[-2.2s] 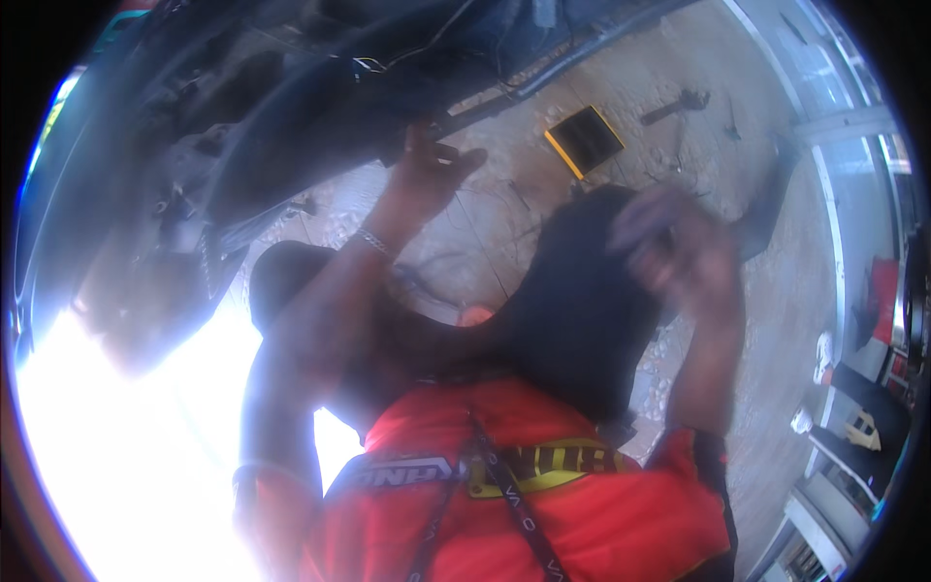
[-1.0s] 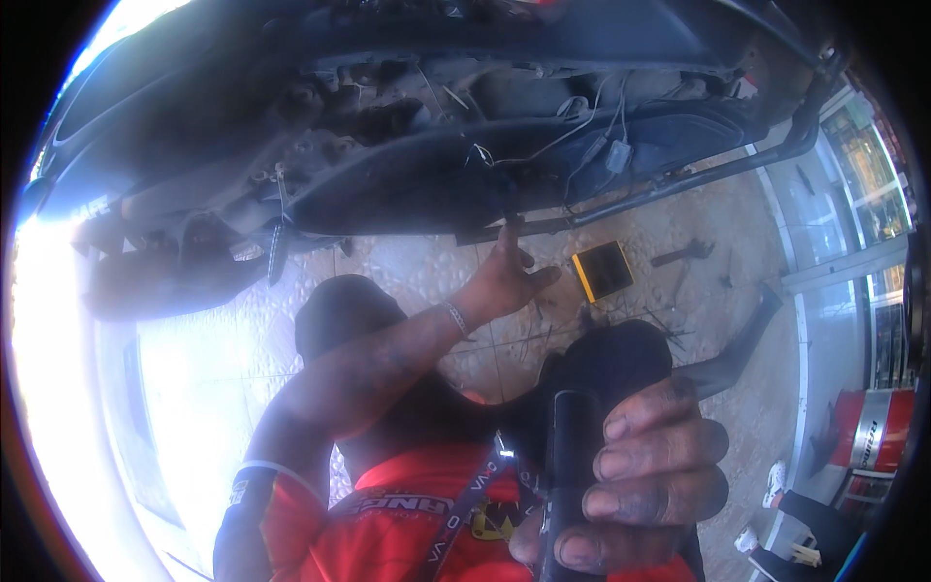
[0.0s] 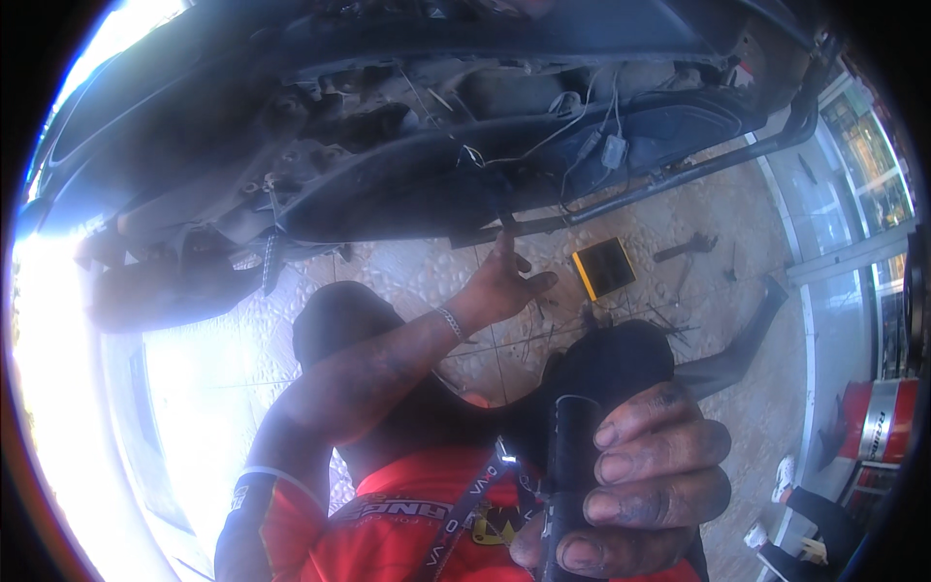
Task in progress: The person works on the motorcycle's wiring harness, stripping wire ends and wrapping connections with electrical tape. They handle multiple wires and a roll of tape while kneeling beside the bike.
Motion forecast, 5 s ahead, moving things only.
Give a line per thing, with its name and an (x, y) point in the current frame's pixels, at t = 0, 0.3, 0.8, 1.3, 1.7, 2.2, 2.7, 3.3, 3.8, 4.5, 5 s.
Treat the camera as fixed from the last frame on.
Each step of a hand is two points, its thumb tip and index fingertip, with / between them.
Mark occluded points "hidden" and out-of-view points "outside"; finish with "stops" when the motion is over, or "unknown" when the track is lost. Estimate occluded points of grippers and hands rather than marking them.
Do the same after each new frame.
black vape device: (573, 485) (569, 489) (476, 423) (462, 431) (462, 431) (462, 431) hidden hidden hidden hidden hidden
roll of black electrical tape: hidden hidden (688, 349) (661, 347) (654, 337) (632, 307) (490, 274) (495, 255) (489, 234) stops
clear plastic wrapper: hidden hidden hidden hidden hidden (631, 307) (487, 269) (490, 246) (493, 227) (498, 228) (496, 218)
left hand: (553, 281)/(508, 226) (552, 281)/(509, 230) (539, 292)/(511, 243) (528, 306)/(505, 255) (532, 309)/(494, 262) (562, 306)/(535, 252) (464, 227)/(499, 217) (481, 224)/(506, 220) (485, 214)/(497, 211) (499, 222)/(503, 210) (488, 216)/(497, 221)
right hand: (495, 538)/(540, 553) (512, 536)/(545, 544) (482, 440)/(490, 403) (671, 324)/(676, 324) (650, 347)/(656, 347) (651, 308)/(638, 297) (483, 297)/(478, 239) (498, 261)/(491, 239) (503, 246)/(517, 225) (524, 224)/(535, 211) (542, 205)/(530, 184)

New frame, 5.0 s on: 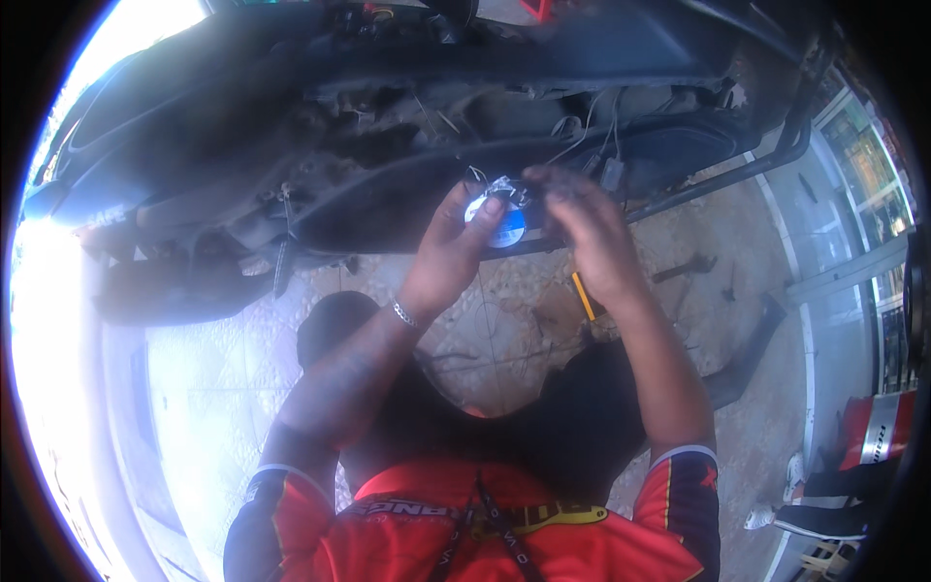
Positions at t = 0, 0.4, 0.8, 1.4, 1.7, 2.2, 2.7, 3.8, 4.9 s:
roll of black electrical tape: (496, 220) (498, 218) (494, 225) (488, 226) (481, 224) (482, 212) (488, 214) (538, 213) (479, 179)
clear plastic wrapper: (500, 202) (510, 205) (499, 218) (501, 247) (492, 224) (485, 195) (486, 193) (582, 195) (548, 221)
left hand: (493, 198)/(501, 207) (485, 195)/(501, 205) (486, 203)/(499, 219) (473, 201)/(494, 212) (479, 204)/(494, 209) (466, 191)/(488, 199) (467, 197)/(497, 196) (510, 223)/(514, 218) (466, 207)/(485, 202)
right hand: (544, 187)/(533, 171) (514, 219)/(523, 199) (508, 244)/(514, 218) (488, 250)/(498, 219) (481, 238)/(497, 216) (480, 226)/(505, 193) (487, 202)/(502, 189) (597, 144)/(600, 163) (520, 226)/(527, 179)

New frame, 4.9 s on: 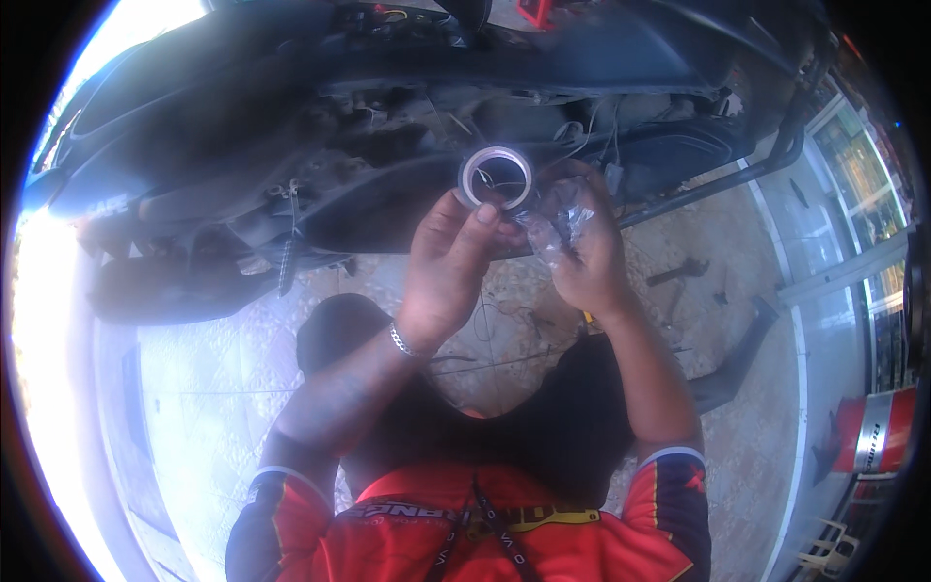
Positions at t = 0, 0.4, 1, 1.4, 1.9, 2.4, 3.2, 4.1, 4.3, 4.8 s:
roll of black electrical tape: (496, 179) (490, 175) (532, 215) (527, 229) (531, 235) (533, 237) (538, 230) (503, 215) (504, 202) (519, 225)
clear plastic wrapper: (560, 221) (681, 190) hidden hidden hidden hidden hidden hidden hidden (590, 291)
left hand: (484, 205)/(500, 202) (470, 194)/(489, 191) (519, 226)/(527, 228) (514, 238)/(520, 234) (521, 243)/(527, 239) (522, 244)/(526, 243) (525, 247)/(530, 240) (514, 237)/(508, 217) (512, 228)/(511, 213) (515, 230)/(519, 226)
right hand: (532, 225)/(542, 181) (665, 186)/(661, 150) (616, 288)/(608, 297) (586, 292)/(589, 286) (573, 303)/(576, 296) (580, 304)/(578, 303) (564, 235)/(546, 220) (529, 211)/(502, 183) (533, 197)/(514, 168) (548, 223)/(538, 200)

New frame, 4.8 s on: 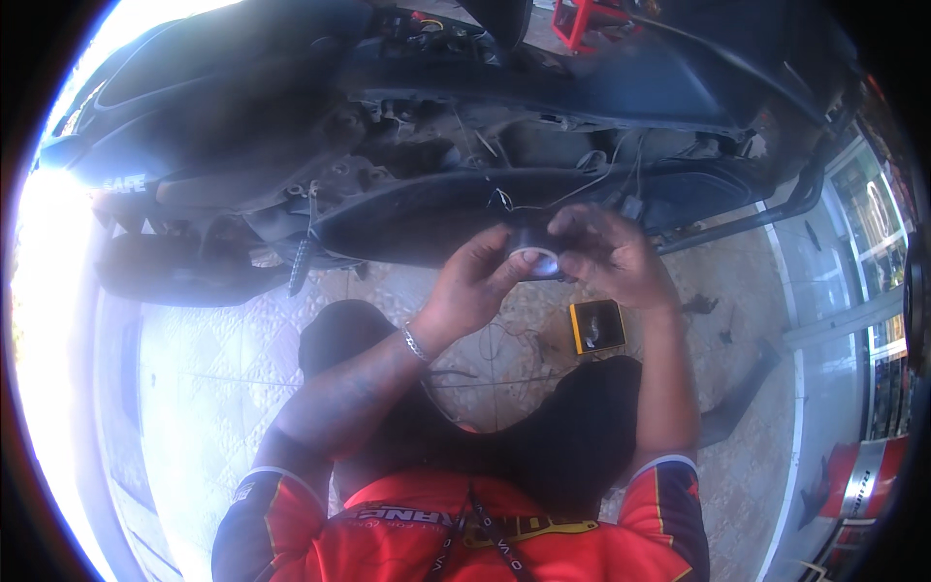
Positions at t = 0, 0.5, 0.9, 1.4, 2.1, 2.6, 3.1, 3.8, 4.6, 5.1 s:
roll of black electrical tape: (535, 253) (517, 271) (514, 274) (496, 265) (492, 255) (491, 255) (488, 256) (485, 259) (504, 264) (512, 277)
left hand: (531, 257)/(535, 253) (515, 259)/(517, 247) (505, 270)/(518, 247) (498, 251)/(497, 239) (491, 245)/(491, 230) (491, 256)/(490, 231) (487, 245)/(480, 233) (482, 251)/(480, 237) (498, 259)/(499, 241) (501, 272)/(508, 250)
right hand: (564, 254)/(557, 231) (547, 285)/(539, 257) (545, 287)/(539, 264) (520, 283)/(517, 266) (517, 281)/(511, 256) (518, 270)/(518, 252) (518, 279)/(506, 262) (514, 282)/(507, 264) (540, 269)/(534, 252) (534, 288)/(536, 264)

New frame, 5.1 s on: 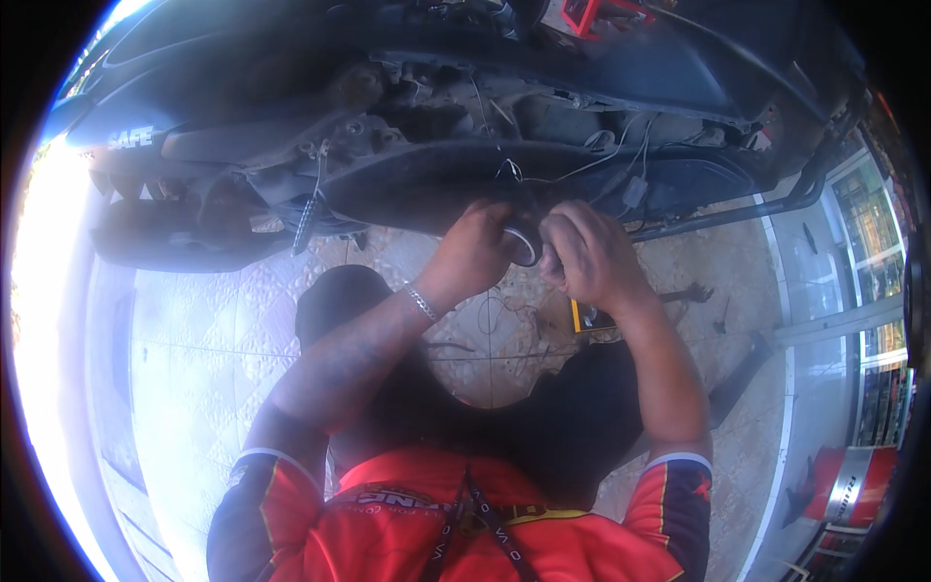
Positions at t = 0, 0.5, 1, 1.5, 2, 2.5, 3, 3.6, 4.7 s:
roll of black electrical tape: (522, 243) (517, 237) (527, 242) (517, 230) (540, 236) (561, 256) (547, 240) (577, 294) hidden
left hand: (511, 238)/(517, 217) (501, 228)/(515, 214) (525, 222)/(539, 219) (521, 213)/(532, 221) (541, 220)/(542, 228) (558, 247)/(565, 245) (552, 228)/(552, 224) (591, 301)/(580, 274) (568, 273)/(566, 278)
right hand: (545, 253)/(549, 229) (545, 242)/(538, 224) (548, 242)/(558, 230) (543, 234)/(543, 200) (560, 192)/(567, 188) (605, 203)/(612, 194) (574, 184)/(585, 181) (667, 275)/(676, 265) (661, 233)/(663, 236)

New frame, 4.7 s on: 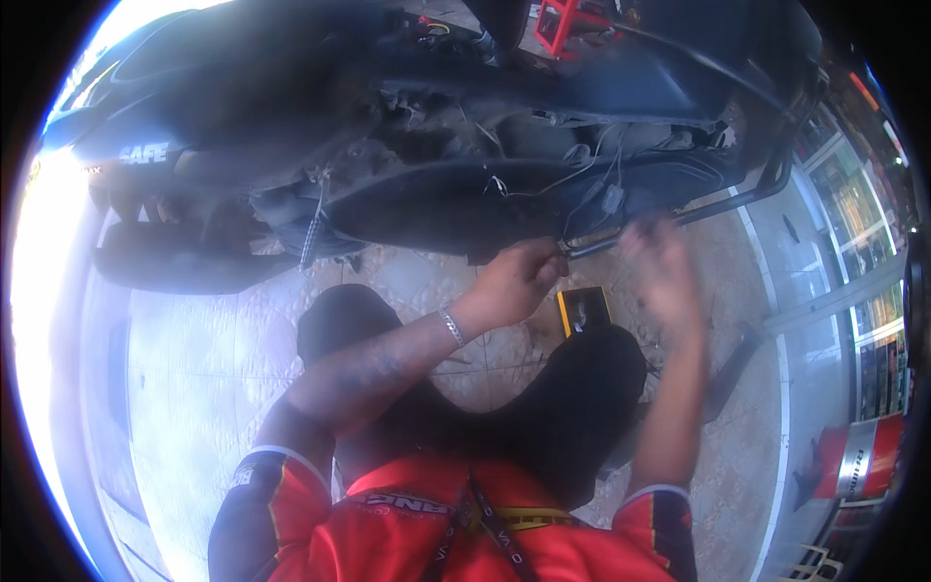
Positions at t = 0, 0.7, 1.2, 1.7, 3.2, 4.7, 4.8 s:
roll of black electrical tape: hidden (654, 342) (598, 268) (521, 184) (559, 187) (551, 191) (551, 191)
grey cable with stripped wire ends: (559, 180) (559, 180) (559, 180) (566, 173) (542, 192) (532, 193) (532, 193)
left hand: (556, 275)/(554, 280) (552, 274)/(536, 241) (540, 270)/(517, 234) (528, 246)/(499, 214) (522, 195)/(518, 192) stops
right hand: (637, 230)/(639, 233) (645, 343)/(653, 343) (602, 385)/(611, 384) (511, 199)/(520, 185) (540, 197)/(542, 186) (530, 202)/(543, 184) (528, 200)/(545, 182)

